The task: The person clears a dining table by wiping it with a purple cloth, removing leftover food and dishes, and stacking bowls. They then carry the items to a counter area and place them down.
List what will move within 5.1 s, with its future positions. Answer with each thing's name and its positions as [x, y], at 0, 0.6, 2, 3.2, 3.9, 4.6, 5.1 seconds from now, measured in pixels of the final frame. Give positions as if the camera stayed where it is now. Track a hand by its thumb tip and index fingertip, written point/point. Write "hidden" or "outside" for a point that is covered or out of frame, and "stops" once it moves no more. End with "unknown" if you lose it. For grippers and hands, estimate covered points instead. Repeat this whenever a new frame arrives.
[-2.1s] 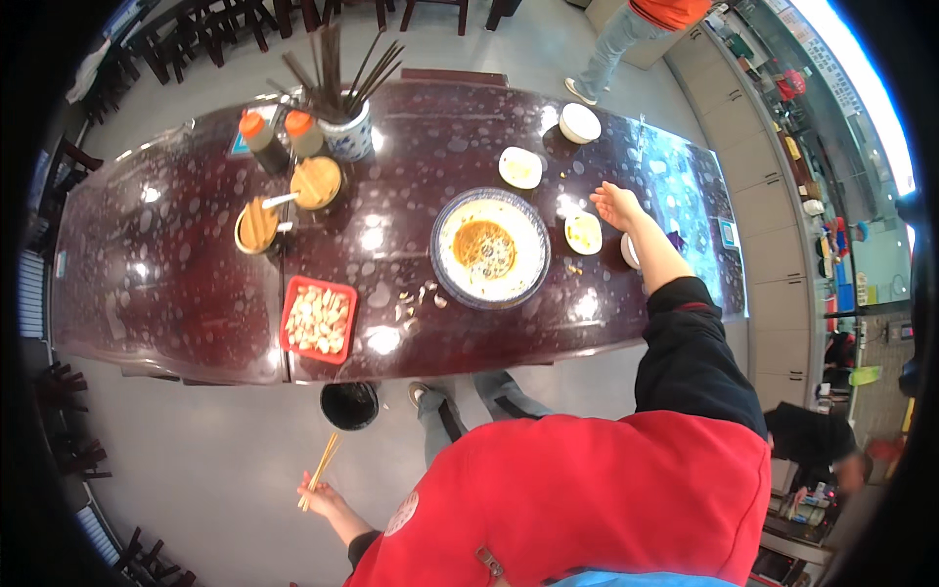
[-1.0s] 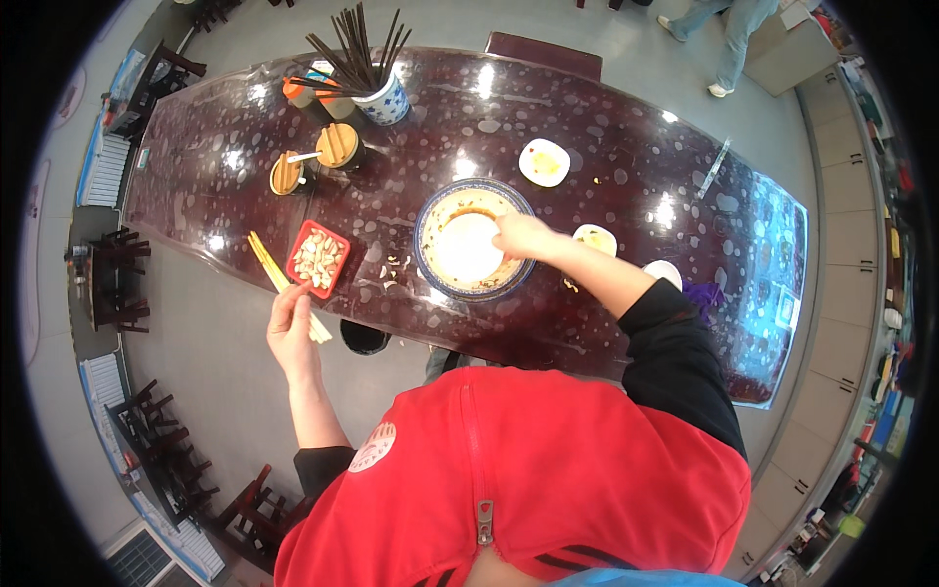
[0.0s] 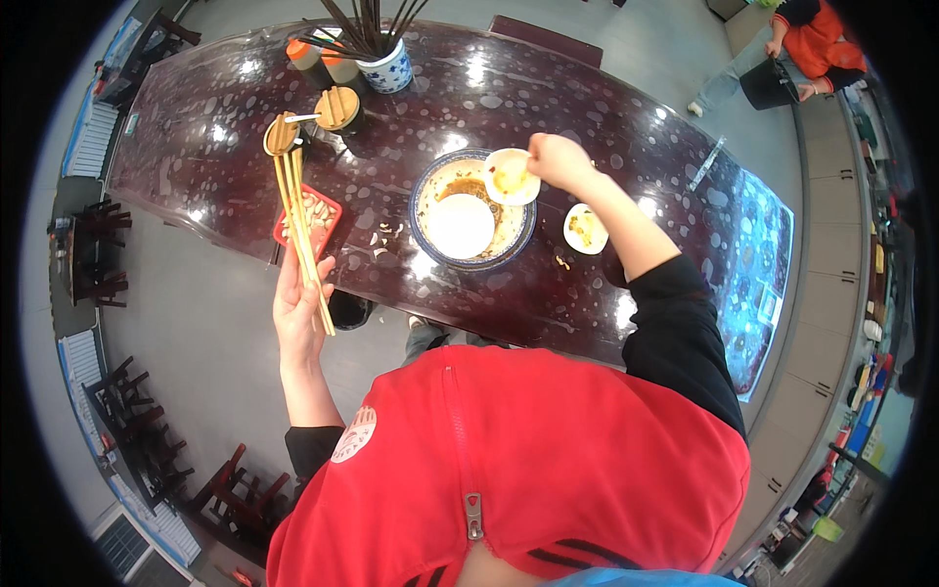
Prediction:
large blue-rimmed bowl: [471, 210] [471, 210] [471, 210] [471, 210] [476, 205] [526, 327] [591, 480]
small white bowl: [461, 226] [461, 226] [461, 226] [461, 226] [459, 221] [509, 346] [581, 485]
small white sauce dish: [511, 176] [493, 189] hidden hidden hidden hidden hidden
small white sauce dish: [585, 229] [583, 229] [489, 189] hidden hidden hidden hidden
small white bowl: [640, 268] [640, 268] [650, 269] [480, 184] [498, 186] [567, 354] [614, 511]
bunch of wooden chopsticks: [302, 239] [350, 256] [343, 256] [358, 296] [349, 305] [392, 264] [582, 415]
left hand: [315, 279]/[295, 237] [346, 271]/[359, 252] [334, 311]/[346, 313] [354, 346]/[368, 342] [351, 361]/[360, 355] [364, 308]/[374, 303] [540, 425]/[538, 428]
right hand: [534, 159]/[537, 155] [602, 217]/[606, 217] [633, 273]/[614, 276] [499, 197]/[495, 174] [501, 236]/[503, 230] [524, 382]/[522, 363] [571, 515]/[571, 502]

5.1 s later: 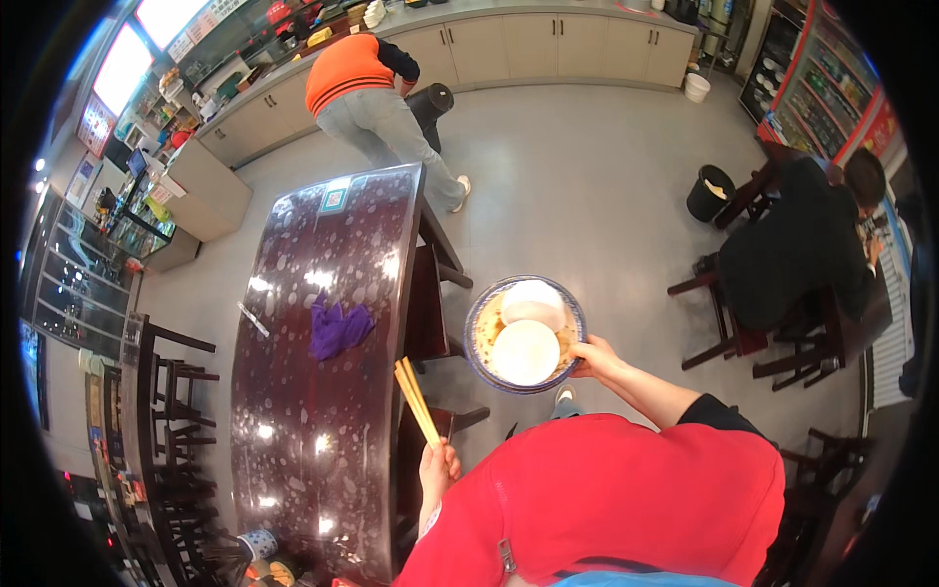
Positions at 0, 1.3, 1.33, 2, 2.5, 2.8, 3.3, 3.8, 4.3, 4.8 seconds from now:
large blue-rimmed bowl: [525, 335] [628, 124] [628, 119] [605, 34] [579, 8] outside outside outside stops
small white bowl: [525, 352] [624, 119] [625, 114] [601, 30] [576, 5] outside outside outside outside outside
small white bowl: [533, 305] [639, 89] [639, 83] [606, 11] outside outside outside outside stops
bunch of wooden chopsticks: [418, 404] [536, 118] [537, 112] [513, 46] [507, 13] [499, 7] [494, 5] [494, 4] outside [511, 15]
left hand: [437, 442]/[444, 440] [533, 130]/[537, 134] [535, 124]/[540, 128] [517, 55]/[521, 57] [511, 18]/[514, 19] [505, 11]/[508, 12] [498, 6]/[502, 7] [501, 4]/[505, 4] [512, 2]/[515, 3] [521, 17]/[529, 17]
right hand: [568, 347]/[566, 342] [648, 146]/[647, 154] [649, 141]/[648, 148] [623, 47]/[620, 55] [595, 19]/[595, 25] [572, 5]/[572, 11] outside outside outside/[519, 4] [519, 17]/[521, 23]

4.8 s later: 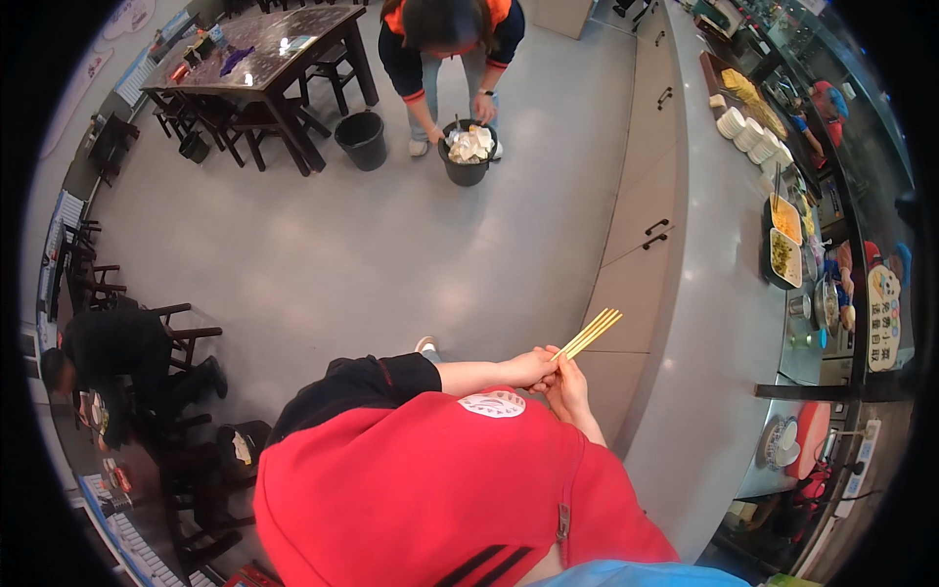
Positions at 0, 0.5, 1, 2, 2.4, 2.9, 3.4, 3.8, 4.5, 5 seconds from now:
bunch of wooden chopsticks: [584, 338] [489, 219] [439, 127] hidden hidden hidden hidden hidden hidden hidden
purple cloth: [235, 59] [235, 59] [235, 59] [235, 59] [235, 59] [235, 59] [249, 60] [235, 53] [271, 35] [307, 16]
left hand: [561, 357]/[551, 376] [433, 272]/[443, 287] [373, 283]/[385, 286] [257, 256]/[266, 256] [198, 216]/[205, 216] [159, 176]/[163, 177] [168, 119]/[172, 122] [172, 111]/[176, 112] [190, 103]/[192, 95] [182, 109]/[183, 99]
right hand: [566, 353]/[548, 348] [479, 233]/[470, 239] [449, 155]/[453, 152] [420, 170]/[428, 172] [257, 129]/[272, 127] [219, 85]/[228, 88] [245, 70]/[256, 60] [249, 43]/[251, 47] [278, 33]/[288, 32] [312, 19]/[322, 15]

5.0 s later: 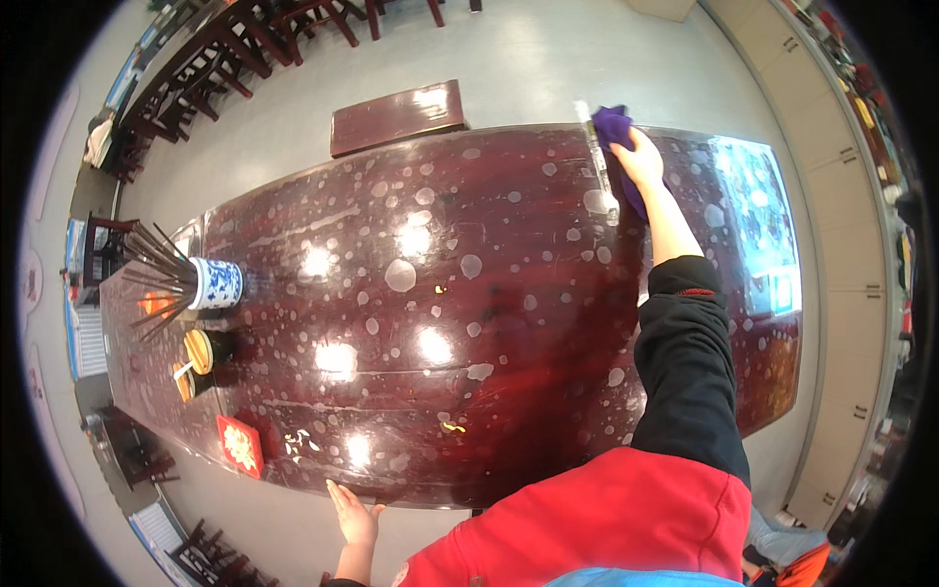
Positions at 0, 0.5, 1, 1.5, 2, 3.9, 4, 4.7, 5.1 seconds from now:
purple cloth: [619, 147] [417, 298] [421, 313] [333, 199] [591, 221] [626, 384] [618, 387] [340, 422] [480, 417]
clear plastic chopstick wrapper: [596, 158] [364, 327] [354, 431] stops
left hand: [384, 508]/[339, 486] [386, 501]/[340, 479] [390, 492]/[343, 472] [389, 503]/[346, 482] [398, 459]/[363, 427] [396, 479]/[352, 458] [396, 479]/[353, 459] [398, 477]/[356, 460] [395, 466]/[354, 451]
right hand: [611, 147]/[620, 127] [431, 312]/[415, 292] [436, 283]/[445, 264] [342, 226]/[346, 224] [584, 233]/[585, 230] [608, 390]/[636, 371] [602, 392]/[627, 373] [356, 422]/[350, 402] [510, 397]/[506, 374]

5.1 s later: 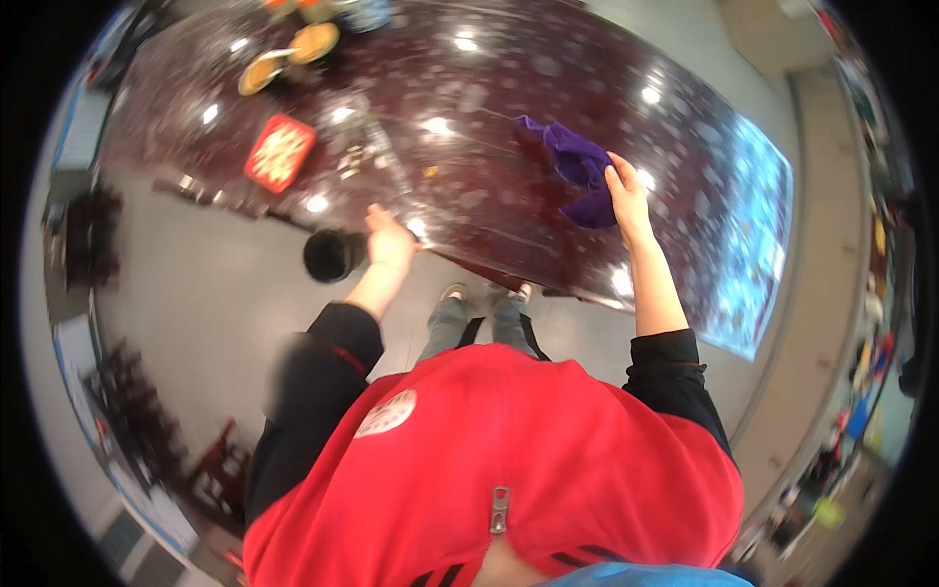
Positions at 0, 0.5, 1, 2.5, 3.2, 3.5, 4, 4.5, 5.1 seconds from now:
purple cloth: [581, 172] [601, 226] [455, 163] [477, 120] [363, 148] [355, 191] [312, 269] [483, 132] [406, 187]
black trash bin: [333, 255] [333, 255] [333, 255] [310, 266] [350, 262] [349, 262] [340, 258] [314, 255] [369, 266]
clear plastic chopstick wrapper: [381, 147] [381, 147] [381, 147] [381, 147] [381, 147] [381, 147] [381, 147] [302, 248] hidden
left hand: [420, 245]/[384, 216] [408, 232]/[371, 204] [412, 248]/[385, 222] [310, 301]/[315, 303] [326, 287]/[332, 289] [324, 286]/[330, 288] [321, 280]/[327, 280] [303, 280]/[310, 278] [349, 287]/[356, 283]
right hand: [603, 172]/[602, 158] [574, 250]/[586, 238] [463, 174]/[473, 158] [476, 110]/[485, 93] [362, 158]/[346, 149] [354, 205]/[337, 197] [329, 269]/[318, 260] [497, 115]/[501, 105] [426, 199]/[414, 185]

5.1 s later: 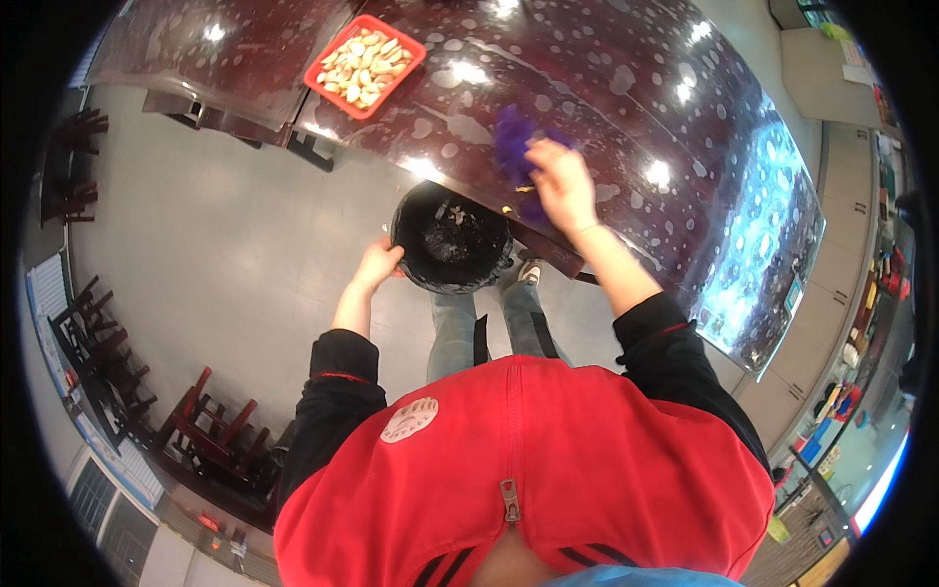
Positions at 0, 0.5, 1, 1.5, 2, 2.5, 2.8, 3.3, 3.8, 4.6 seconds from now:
purple cloth: [521, 153] [410, 289] [632, 201] [407, 139] [607, 43] outside outside [429, 1] stops
black trash bin: [452, 238] [475, 256] [438, 262] [372, 234] [346, 194] [348, 194] [355, 190] stops
left hand: [399, 251]/[405, 246] [399, 273]/[403, 264] [393, 283]/[396, 279] [354, 279]/[355, 276] [359, 244]/[360, 243] [380, 218]/[381, 215] [381, 215]/[382, 220] [292, 15]/outside outside [332, 72]/[330, 74]
right hand: [541, 173]/[535, 154] [442, 283]/[429, 271] [649, 186]/[658, 165] [419, 159]/[401, 147] [610, 58]/[605, 42] [467, 15]/[437, 1] [471, 16]/[440, 2] [446, 20]/[423, 6] stops

